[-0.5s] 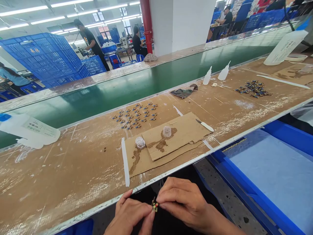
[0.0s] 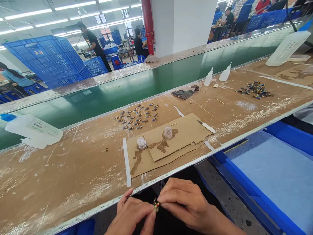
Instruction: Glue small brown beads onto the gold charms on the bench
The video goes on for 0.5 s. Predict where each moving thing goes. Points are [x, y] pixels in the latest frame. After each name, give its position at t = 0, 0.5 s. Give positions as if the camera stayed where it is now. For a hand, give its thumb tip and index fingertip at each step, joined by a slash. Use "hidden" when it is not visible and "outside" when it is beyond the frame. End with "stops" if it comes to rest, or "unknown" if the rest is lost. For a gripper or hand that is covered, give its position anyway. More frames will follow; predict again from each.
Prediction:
small gold charm: [156, 204] [125, 158]
right hand: [164, 206]/[158, 203] [202, 151]/[197, 146]

